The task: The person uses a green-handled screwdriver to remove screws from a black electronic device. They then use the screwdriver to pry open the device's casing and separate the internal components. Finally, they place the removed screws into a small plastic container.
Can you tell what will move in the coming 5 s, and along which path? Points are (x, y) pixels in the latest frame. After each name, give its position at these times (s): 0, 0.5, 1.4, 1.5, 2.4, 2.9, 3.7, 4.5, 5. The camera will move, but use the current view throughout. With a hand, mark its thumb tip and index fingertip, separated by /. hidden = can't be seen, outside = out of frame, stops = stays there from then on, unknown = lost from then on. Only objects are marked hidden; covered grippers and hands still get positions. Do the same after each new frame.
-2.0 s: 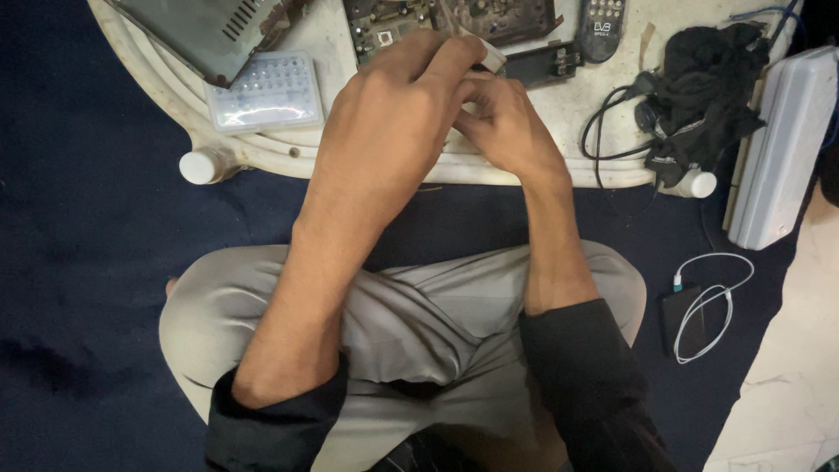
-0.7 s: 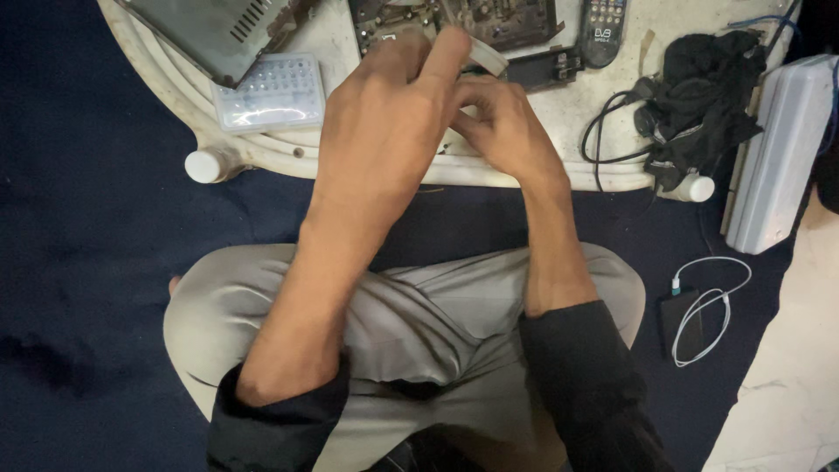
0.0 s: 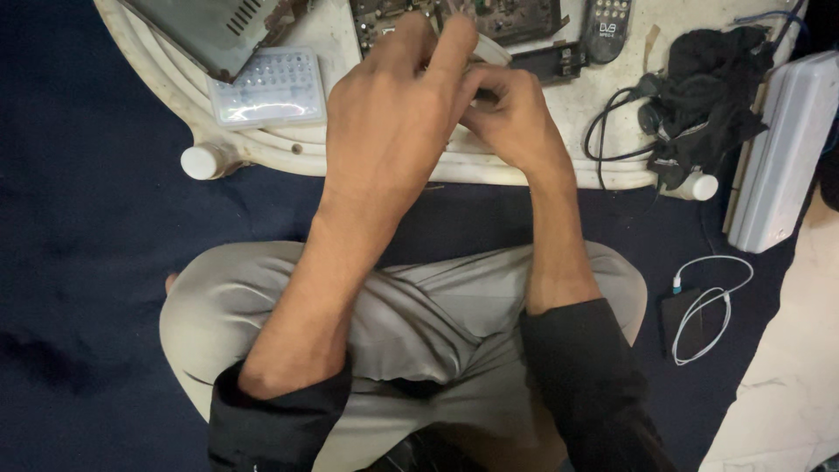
left hand: (474, 75)/(459, 32) (481, 74)/(453, 34) (477, 79)/(471, 30) (476, 79)/(470, 31) (467, 79)/(475, 27) (468, 79)/(473, 28) (467, 83)/(476, 29) (452, 78)/(471, 31) (461, 76)/(475, 25)

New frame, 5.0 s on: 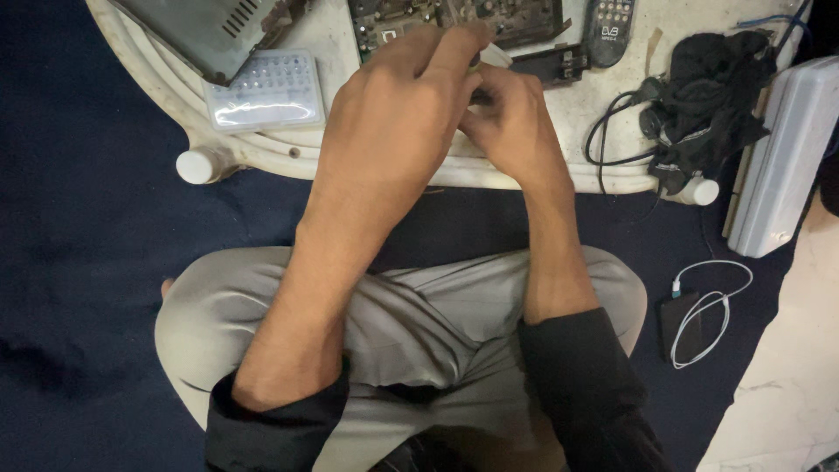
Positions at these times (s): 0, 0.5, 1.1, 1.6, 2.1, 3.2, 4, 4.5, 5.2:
green-handled screwdriver: hidden (456, 69) (456, 71) (456, 74) (473, 66) stops
left hand: (466, 78)/(481, 27) (471, 68)/(454, 20) (463, 102)/(483, 62) (466, 83)/(446, 50) (478, 85)/(472, 36) (467, 77)/(473, 19) (446, 81)/(470, 18) (457, 76)/(472, 21) (447, 85)/(465, 31)

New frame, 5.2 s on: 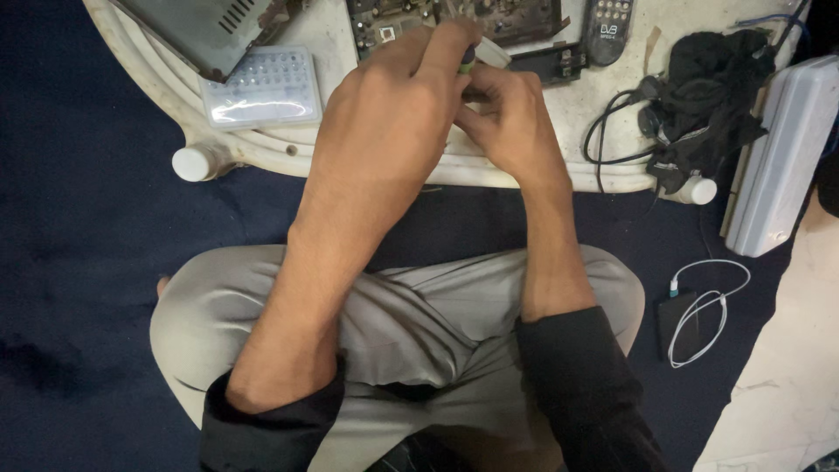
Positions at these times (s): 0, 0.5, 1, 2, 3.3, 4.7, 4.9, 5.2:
green-handled screwdriver: (467, 60) (460, 66) (462, 62) hidden (448, 80) (450, 72) (459, 73) (459, 73)
left hand: (444, 85)/(462, 30) (470, 84)/(448, 36) (463, 82)/(455, 30) (464, 76)/(457, 20) (467, 75)/(436, 47) (460, 81)/(454, 24) (478, 84)/(457, 46) (461, 92)/(455, 53)

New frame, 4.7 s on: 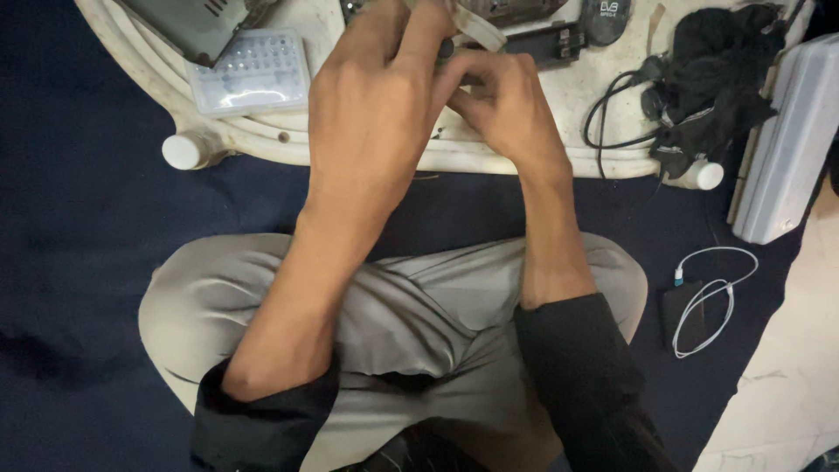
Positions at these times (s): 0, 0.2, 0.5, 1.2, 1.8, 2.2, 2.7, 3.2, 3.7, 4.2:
green-handled screwdriver: (444, 51) (453, 52) (454, 52) (455, 38) (454, 34) (449, 39) (453, 50) (452, 55) (454, 48) (433, 44)
left hand: (455, 61)/outside (474, 64)/(450, 22) (456, 72)/(449, 30) (441, 65)/(436, 16) (434, 64)/(441, 15) (440, 64)/(439, 13) (433, 67)/(441, 14) (427, 73)/(443, 21) (448, 73)/(430, 44) (436, 72)/(433, 17)

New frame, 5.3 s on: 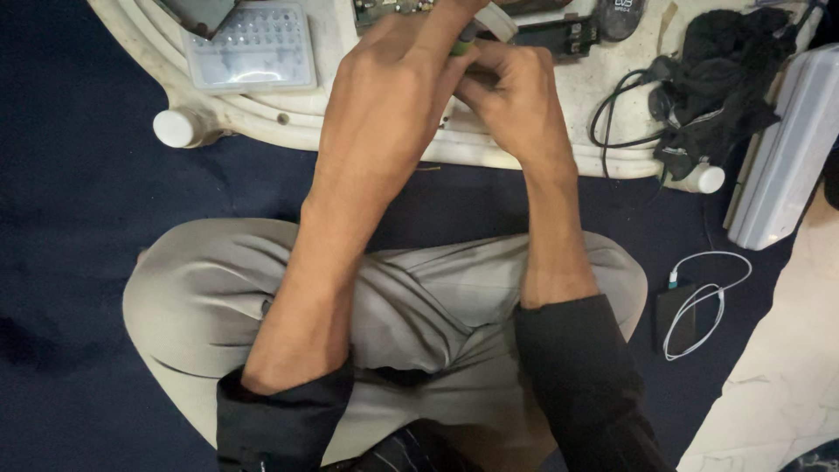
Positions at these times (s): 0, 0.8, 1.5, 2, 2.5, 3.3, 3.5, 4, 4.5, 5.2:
left hand: (461, 63)/outside (455, 59)/(473, 6) (450, 64)/(476, 9) (470, 59)/(465, 12) (465, 63)/(468, 24) (477, 57)/(474, 27) (472, 53)/(466, 14) (475, 54)/outside (476, 59)/(483, 4) (464, 59)/(487, 2)
right hand: (451, 75)/(448, 54) (450, 73)/(454, 58) (451, 74)/(453, 53) (453, 72)/(455, 61) (448, 74)/(459, 61) (452, 75)/(458, 68) (451, 76)/(451, 71) (450, 70)/(454, 63) (452, 70)/(457, 63) (444, 70)/(452, 38)

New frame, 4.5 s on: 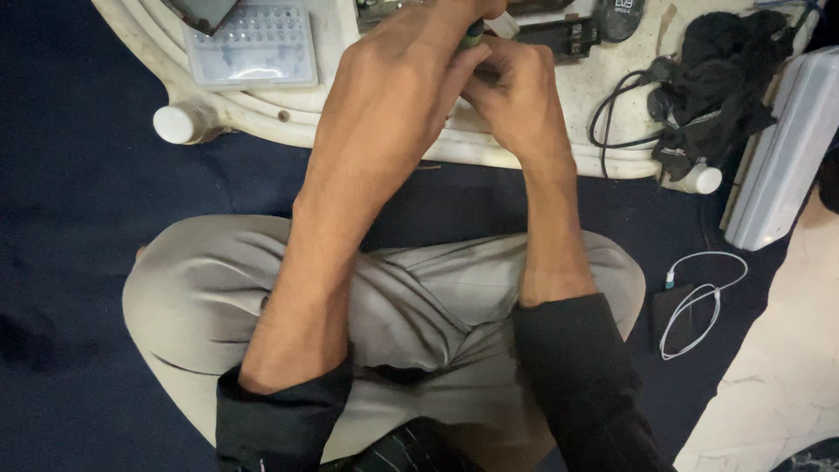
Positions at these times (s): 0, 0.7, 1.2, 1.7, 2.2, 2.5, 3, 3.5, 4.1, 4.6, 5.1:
green-handled screwdriver: (472, 34) (477, 34) (449, 2) (484, 13) hidden hidden hidden hidden hidden hidden hidden
left hand: (477, 57)/(484, 1) (465, 57)/outside (443, 36)/outside (469, 30)/outside (468, 41)/(479, 16) (473, 62)/(479, 30) (463, 49)/(480, 6) (461, 50)/(478, 8) (457, 55)/(469, 32) stops
right hand: (453, 68)/(458, 62) (445, 68)/(453, 37) (444, 58)/(444, 25) (456, 65)/(455, 37) (461, 69)/(463, 56) (464, 69)/(462, 46) (459, 67)/(459, 50) stops

